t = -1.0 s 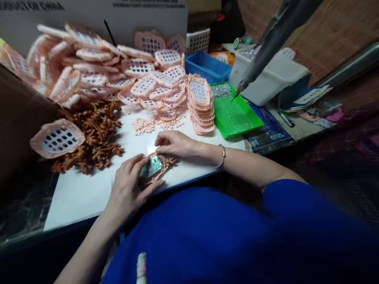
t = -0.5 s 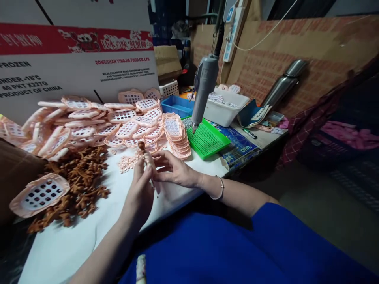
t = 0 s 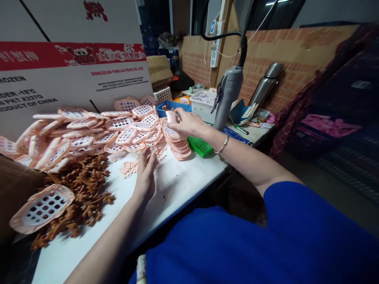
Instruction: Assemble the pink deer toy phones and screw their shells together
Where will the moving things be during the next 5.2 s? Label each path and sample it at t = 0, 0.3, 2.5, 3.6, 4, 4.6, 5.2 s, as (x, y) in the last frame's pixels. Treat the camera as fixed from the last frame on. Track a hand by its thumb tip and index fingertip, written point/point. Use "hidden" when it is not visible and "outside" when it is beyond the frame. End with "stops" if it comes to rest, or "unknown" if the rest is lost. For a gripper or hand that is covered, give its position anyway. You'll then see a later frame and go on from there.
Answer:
pink deer toy phone with brown antlers: (172, 118) (167, 119) (165, 178) (164, 170) (183, 170) (179, 173) (178, 175)
left hand: (155, 149)/(150, 146) (154, 151)/(154, 149) (161, 185)/(153, 172) (161, 170)/(155, 164) (182, 179)/(181, 170) (172, 182)/(173, 176) (177, 162)/(182, 170)
right hand: (168, 124)/(174, 113) (162, 125)/(169, 115) (163, 180)/(158, 167) (171, 175)/(170, 169) (185, 175)/(182, 162) (186, 169)/(179, 164) (204, 135)/(201, 124)

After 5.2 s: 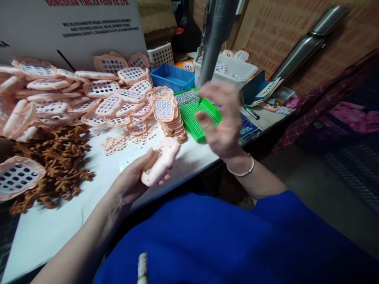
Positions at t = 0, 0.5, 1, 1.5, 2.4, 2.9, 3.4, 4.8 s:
pink deer toy phone with brown antlers: (160, 162) (169, 156) (191, 161) (194, 159) (190, 161) (191, 161) (190, 162) (189, 166)
gray electric screwdriver: (216, 35) (228, 47) (242, 64) (243, 68) (226, 73) (261, 48) (254, 69) (198, 89)
left hand: (160, 146)/(167, 156) (176, 156)/(172, 153) (200, 147)/(193, 149) (202, 146)/(191, 145) (197, 146)/(190, 143) (197, 148)/(190, 145) (194, 151)/(188, 144) (196, 151)/(191, 148)
right hand: (195, 115)/(195, 99) (207, 80)/(212, 70) (216, 74)/(217, 81) (218, 78)/(220, 84) (186, 112)/(196, 113) (217, 79)/(217, 83) (226, 81)/(229, 85) (166, 125)/(180, 129)

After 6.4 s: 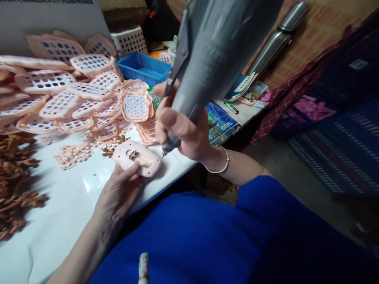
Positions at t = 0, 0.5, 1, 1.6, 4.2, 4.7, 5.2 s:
pink deer toy phone with brown antlers: (137, 159) (139, 160) (139, 159) (138, 157) (88, 180) (56, 229) outside
gray electric screwdriver: (210, 59) (173, 87) (232, 48) (228, 65) (128, 89) stops
right hand: (149, 105)/(166, 115) (124, 150)/(152, 145) (198, 67)/(204, 75) (204, 75)/(206, 81) unknown

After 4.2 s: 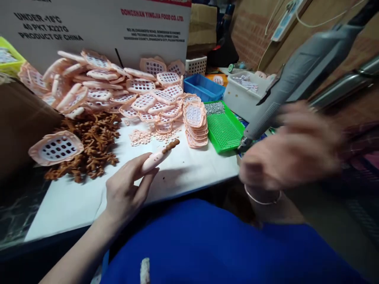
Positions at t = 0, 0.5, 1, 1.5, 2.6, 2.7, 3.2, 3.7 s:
pink deer toy phone with brown antlers: (156, 159) (131, 186) outside outside (40, 283) outside hidden hidden
left hand: (154, 170)/(153, 157) (117, 187)/(127, 173) (2, 267)/(23, 251) outside (43, 272)/(62, 236) (37, 277)/(56, 241) outside/(32, 259) outside

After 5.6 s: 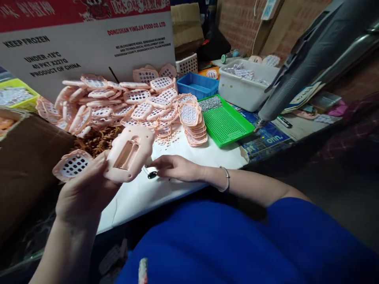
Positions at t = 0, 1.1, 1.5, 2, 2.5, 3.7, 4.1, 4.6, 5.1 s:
pink toy phone back shell: hidden (109, 165) (141, 201) (147, 200) (152, 201) (164, 187) stops
green circuit board: hidden (144, 164) (166, 173) (176, 183) (176, 183) (167, 166) (143, 176) (141, 179) (145, 177)
small round speaker: (152, 174) (150, 173) (150, 173) (150, 173) (155, 164) (174, 176) (168, 181) (168, 180) (174, 178)
right hand: (153, 177)/(150, 169) (147, 167)/(149, 156) (172, 166)/(167, 170) (167, 167)/(156, 173) (158, 168)/(154, 167) (171, 182)/(175, 174) (168, 184)/(168, 179) (165, 184)/(170, 177) (175, 176)/(175, 179)

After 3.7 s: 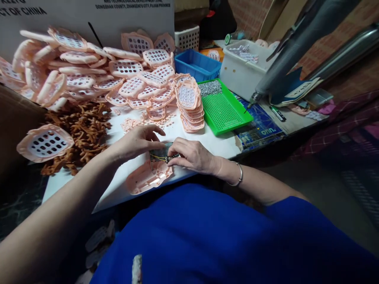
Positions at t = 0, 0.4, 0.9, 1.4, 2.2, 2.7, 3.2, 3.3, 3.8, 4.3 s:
pink toy phone back shell: (149, 177) (149, 177) (149, 177) (149, 177) (149, 177) (163, 166) stops
green circuit board: (160, 150) (134, 158) (131, 162) (136, 160) (149, 156) (171, 141) (183, 148) (184, 148) (185, 148) (183, 155)
small round speaker: (169, 159) (161, 165) (161, 165) (167, 162) (167, 162) (167, 158) stops
left hand: (166, 144)/(163, 138) (138, 165)/(111, 147) (138, 172)/(107, 160) (141, 169)/(116, 156) (148, 168)/(123, 146) (167, 160)/(156, 149) (170, 165)/(168, 162) (169, 165)/(169, 162) (167, 167)/(168, 170) (160, 175)/(170, 166)
right hand: (165, 166)/(169, 158) (161, 168)/(161, 163) (158, 168)/(163, 162) (169, 161)/(168, 164) (154, 156)/(147, 141) (174, 143)/(177, 138) (188, 147)/(189, 144) (189, 149)/(190, 145) (188, 149)/(188, 145) (191, 150)/(184, 154)

